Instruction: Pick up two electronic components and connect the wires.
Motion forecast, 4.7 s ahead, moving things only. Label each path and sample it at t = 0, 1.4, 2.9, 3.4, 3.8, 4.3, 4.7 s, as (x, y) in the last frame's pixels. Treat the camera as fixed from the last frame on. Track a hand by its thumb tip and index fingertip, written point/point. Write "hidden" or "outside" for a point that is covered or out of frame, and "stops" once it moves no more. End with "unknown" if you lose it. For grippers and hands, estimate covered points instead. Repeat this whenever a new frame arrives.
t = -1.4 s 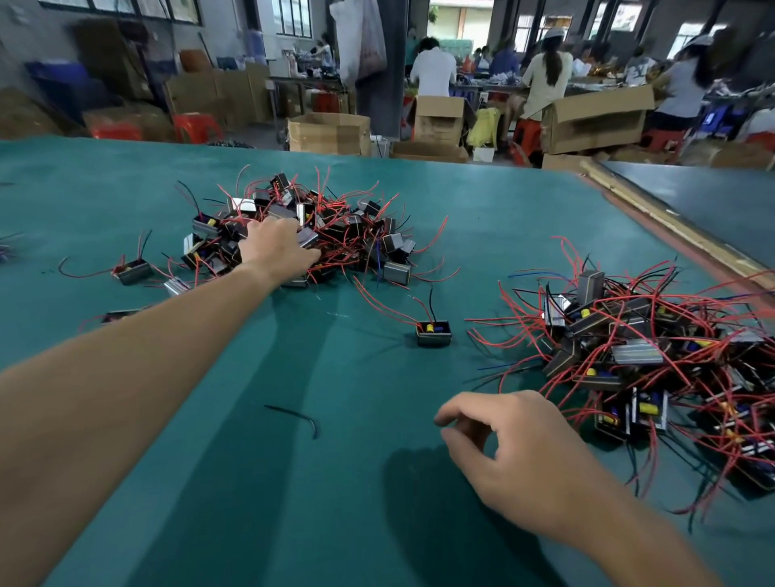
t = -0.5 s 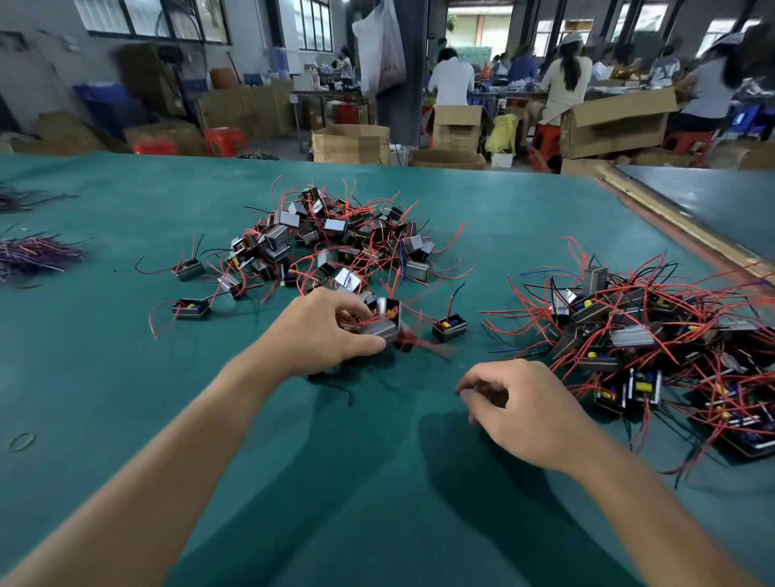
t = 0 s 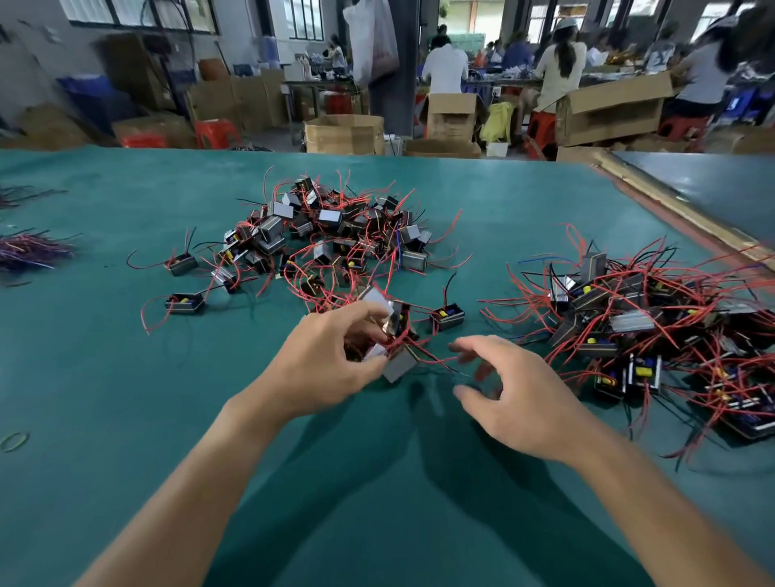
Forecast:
black electronic module with red and black wires: (447, 316) (442, 323) (467, 340) (472, 371) (476, 405) (472, 417) (468, 388)
black electronic module with red and black wires: hidden hidden (209, 238) (277, 288) (328, 324) (387, 366) (392, 371)
tangled bunch of wired modules: (375, 333) (306, 322) (308, 330) stops
left hand: (382, 356)/(390, 323) (386, 349)/(367, 312) (188, 240)/(199, 242) unknown
right hand: (452, 389)/(443, 346) (445, 335)/(433, 319) (455, 343)/(483, 288) (453, 379)/(456, 374) (460, 366)/(470, 376) (451, 393)/(460, 402) (473, 344)/(481, 361)

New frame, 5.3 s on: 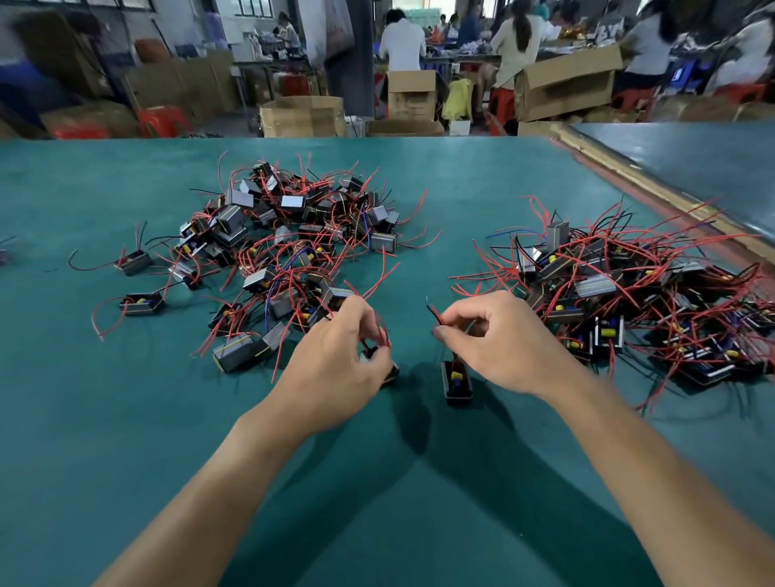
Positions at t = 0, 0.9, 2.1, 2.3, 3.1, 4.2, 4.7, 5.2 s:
black electronic module with red and black wires: (457, 381) (448, 382) (444, 396) hidden hidden (449, 392) stops
black electronic module with red and black wires: (384, 367) (379, 410) (394, 401) (391, 401) (405, 418) (404, 414) stops
left hand: (387, 348)/(375, 335) (407, 397)/(406, 356) (372, 352)/(406, 290) (367, 351)/(410, 276) (377, 322)/(389, 247) (394, 337)/(398, 349) (391, 339)/(404, 332) (409, 336)/(414, 332)
right hand: (434, 328)/(446, 345) (443, 321)/(417, 286) (394, 366)/(414, 379) (390, 372)/(407, 371) (396, 375)/(419, 396) (426, 341)/(434, 347) (426, 332)/(435, 339) (427, 329)/(435, 337)

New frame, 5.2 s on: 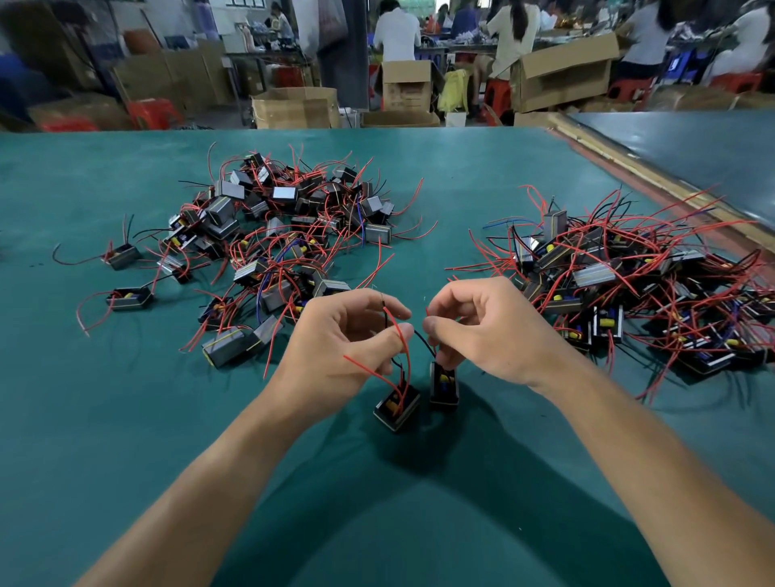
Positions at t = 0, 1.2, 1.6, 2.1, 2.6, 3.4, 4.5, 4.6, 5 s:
left hand: (405, 328)/(410, 324) (401, 316)/(409, 306) (405, 317)/(414, 298) (387, 301)/(406, 304) (374, 292)/(398, 311) (392, 299)/(400, 321) (400, 308)/(408, 326) (399, 309)/(410, 327) (404, 312)/(404, 324)
right hand: (423, 321)/(431, 329) (412, 321)/(422, 340) (415, 323)/(423, 342) (418, 321)/(427, 339) (414, 317)/(434, 343) (419, 318)/(411, 317) (412, 317)/(407, 319) (412, 316)/(409, 321) (407, 324)/(407, 311)

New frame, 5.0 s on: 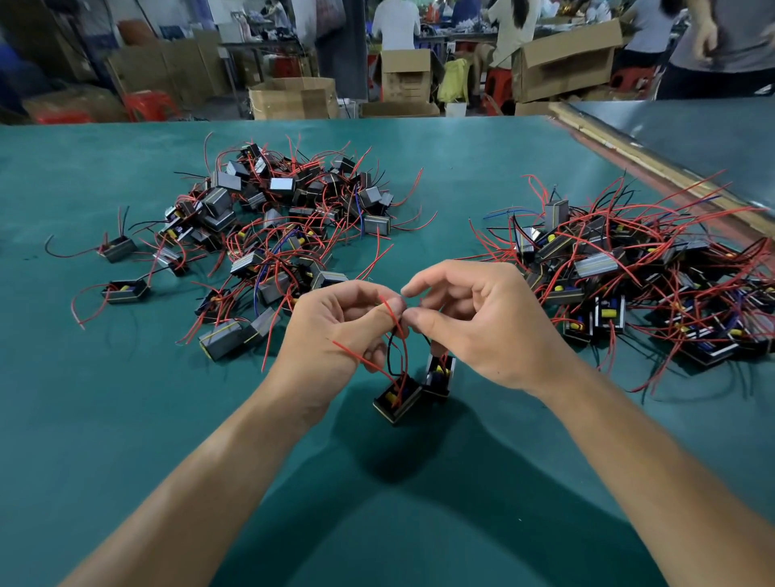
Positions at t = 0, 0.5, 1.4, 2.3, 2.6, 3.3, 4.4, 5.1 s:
black electronic module with red and black wires: (438, 375) (439, 373) (438, 373) (441, 385) (444, 385) (457, 390) stops
black electronic module with red and black wires: (397, 398) (398, 398) (399, 397) (384, 423) (385, 423) (382, 431) (371, 428) (372, 429)
left hand: (403, 301)/(404, 313) (411, 320)/(412, 320) (415, 313)/(421, 324) (416, 335)/(420, 343) (424, 341)/(427, 348) (436, 365)/(428, 364) (424, 354)/(420, 360) (429, 354)/(426, 361)
right hand: (406, 314)/(406, 300) (412, 306)/(414, 311) (420, 296)/(425, 315) (422, 323)/(418, 327) (424, 321)/(423, 330) (417, 337)/(436, 353) (424, 338)/(419, 348) (434, 343)/(429, 345)

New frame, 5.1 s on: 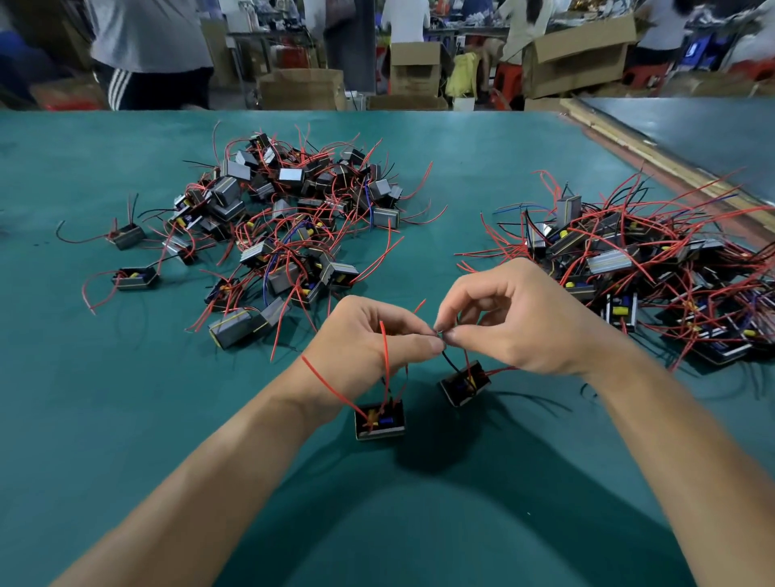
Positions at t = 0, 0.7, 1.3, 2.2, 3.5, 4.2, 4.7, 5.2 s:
black electronic module with red and black wires: (465, 384) (465, 385) (465, 383) (463, 418) (461, 413) stops
right hand: (443, 336)/(439, 338) (440, 331)/(453, 344) (436, 330)/(449, 336) (443, 331)/(455, 348) (435, 328)/(438, 331) (438, 326)/(445, 340) (437, 324)/(441, 335) (434, 326)/(443, 343)

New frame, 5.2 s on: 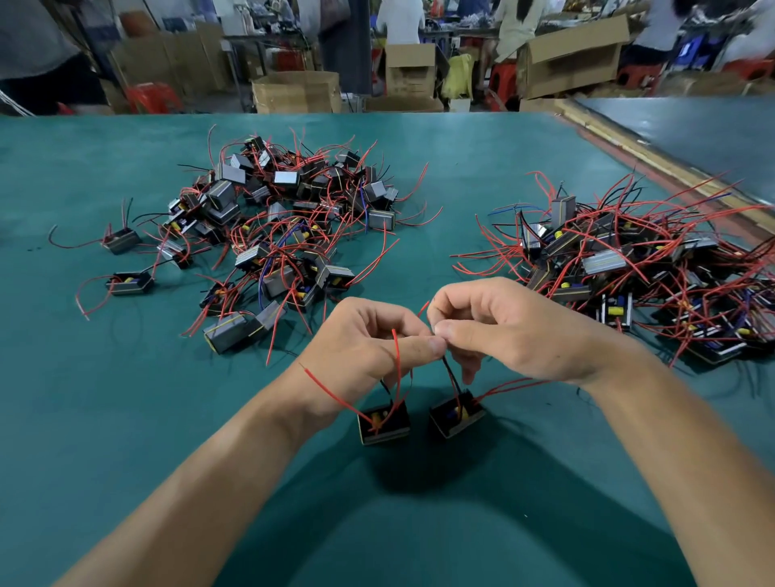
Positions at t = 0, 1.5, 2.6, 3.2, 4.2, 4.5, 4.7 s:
left hand: (446, 351)/(431, 364) (415, 318)/(410, 340) (428, 323)/(429, 336) (444, 352)/(440, 342) (441, 326)/(429, 335) (438, 329)/(429, 337) (435, 328)/(430, 338)
right hand: (432, 329)/(441, 346) (435, 316)/(432, 319) (433, 315)/(434, 319) (433, 313)/(431, 319) (434, 314)/(430, 323) (434, 315)/(432, 322) (432, 310)/(432, 312)

